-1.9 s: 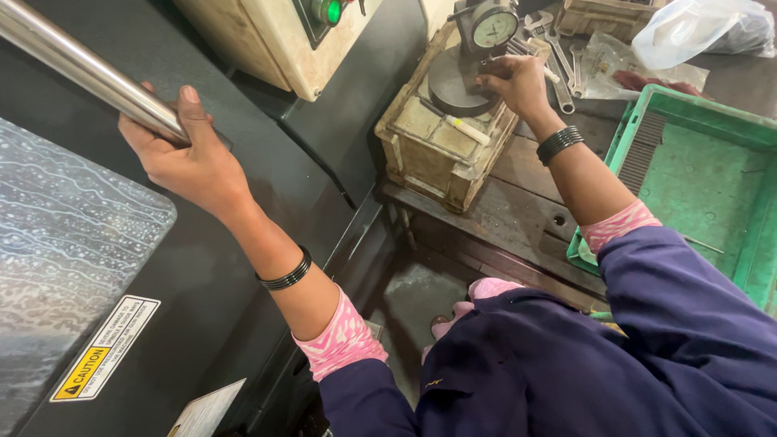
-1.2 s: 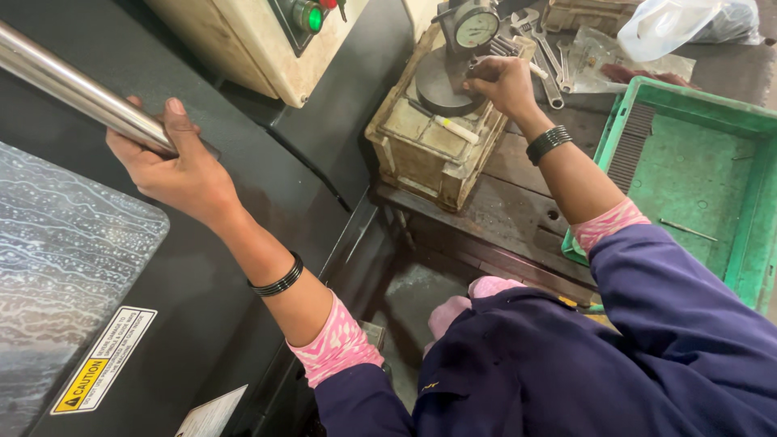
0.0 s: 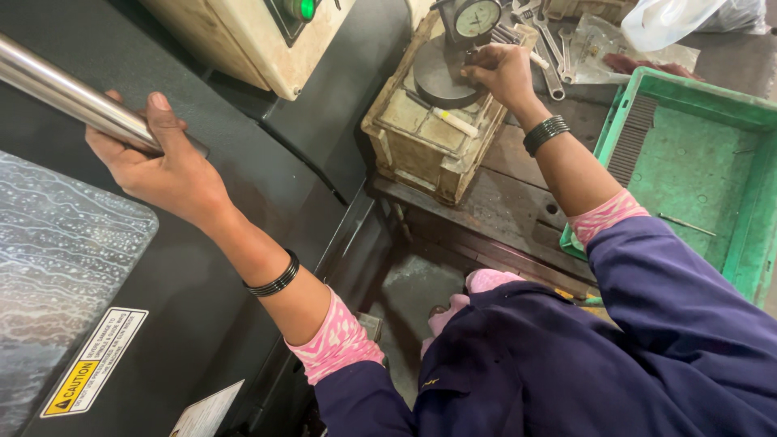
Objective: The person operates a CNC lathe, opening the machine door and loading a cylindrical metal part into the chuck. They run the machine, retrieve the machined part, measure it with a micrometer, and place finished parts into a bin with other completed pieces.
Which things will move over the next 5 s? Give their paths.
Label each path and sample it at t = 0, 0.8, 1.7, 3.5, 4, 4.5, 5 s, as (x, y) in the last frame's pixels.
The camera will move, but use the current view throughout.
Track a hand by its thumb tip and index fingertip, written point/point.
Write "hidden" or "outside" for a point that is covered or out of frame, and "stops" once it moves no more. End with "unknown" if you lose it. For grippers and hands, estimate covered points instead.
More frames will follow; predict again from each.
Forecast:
small dark metal pin: (469, 58) (636, 137) hidden hidden hidden hidden hidden
right hand: (467, 71)/(470, 61) (642, 147)/(640, 138) (536, 236)/(537, 228) outside outside outside outside

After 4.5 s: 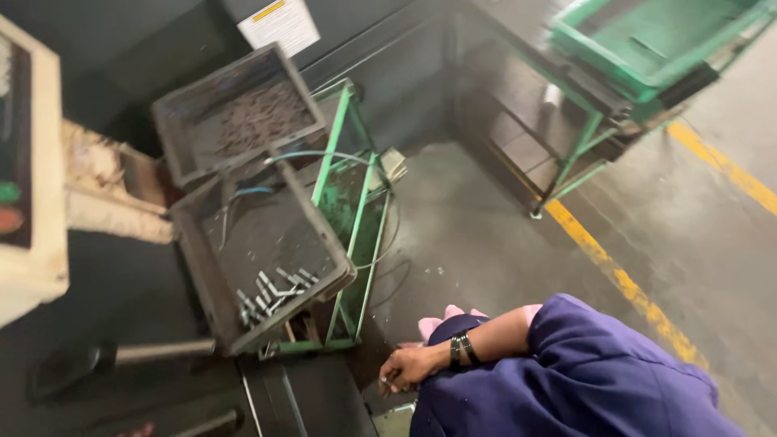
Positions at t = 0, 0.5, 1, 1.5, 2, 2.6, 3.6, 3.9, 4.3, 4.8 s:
shiny steel rod: (388, 381) (388, 371) (400, 367) (399, 365) (401, 369) (413, 368) (405, 363) stops
left hand: outside/(92, 419) outside outside/(124, 432) outside/(130, 424) outside/(132, 423) outside/(132, 429) outside/(133, 426) outside/(134, 424) outside/(132, 427) outside/(131, 431)
right hand: (395, 394)/(383, 395) (397, 384)/(386, 384) (397, 372)/(385, 370) (397, 365)/(388, 366) (394, 369)/(390, 371) (397, 371)/(400, 376) (395, 360)/(391, 363) (400, 365)/(392, 366) (403, 366)/(396, 367) (408, 367)/(398, 368)

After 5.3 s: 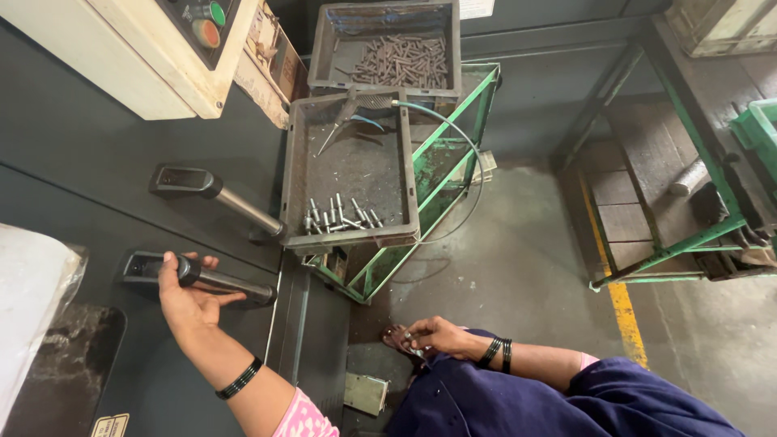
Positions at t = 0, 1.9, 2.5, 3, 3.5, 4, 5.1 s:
shiny steel rod: (413, 344) (351, 232) hidden hidden hidden hidden hidden
small dark metal pin: hidden hidden hidden (568, 41) outside outside outside
right hand: (414, 345)/(405, 340) (452, 96)/(447, 93) (469, 91)/(466, 85) (564, 65)/(554, 59) outside outside outside

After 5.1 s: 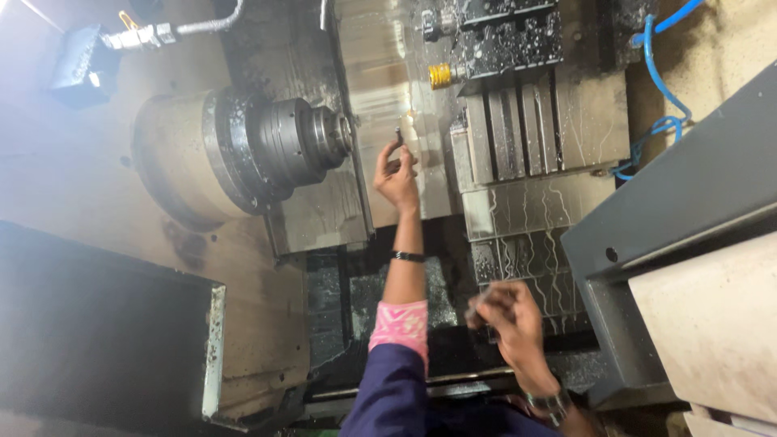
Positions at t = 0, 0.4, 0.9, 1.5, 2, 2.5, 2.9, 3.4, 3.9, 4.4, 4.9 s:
sliding lathe door with window: (85, 334) (85, 334) (85, 334) (68, 341) (224, 317) (328, 300) (335, 310) (335, 310) hidden hidden hidden
small dark metal pin: (476, 311) (378, 196) (359, 130) (350, 130) hidden hidden hidden hidden hidden hidden hidden
small dark metal pin: (398, 136) (353, 209) hidden hidden hidden hidden hidden hidden hidden hidden hidden
left hand: (403, 148)/(395, 142) (369, 209)/(357, 196) unknown
right hand: (483, 305)/(492, 286) (375, 198)/(377, 188) (366, 134)/(372, 132) (367, 164)/(375, 134) outside outside outside outside outside outside outside

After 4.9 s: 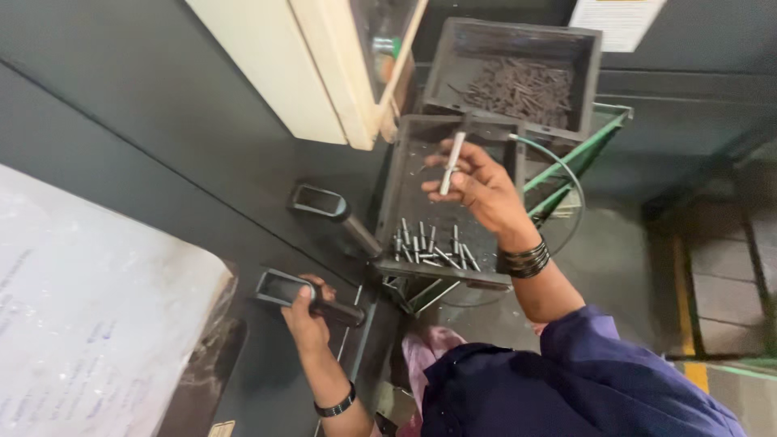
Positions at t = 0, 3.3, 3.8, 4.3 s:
left hand: (308, 290)/(316, 283) (211, 368)/(225, 347) (214, 371)/(230, 349) (225, 352)/(242, 334)

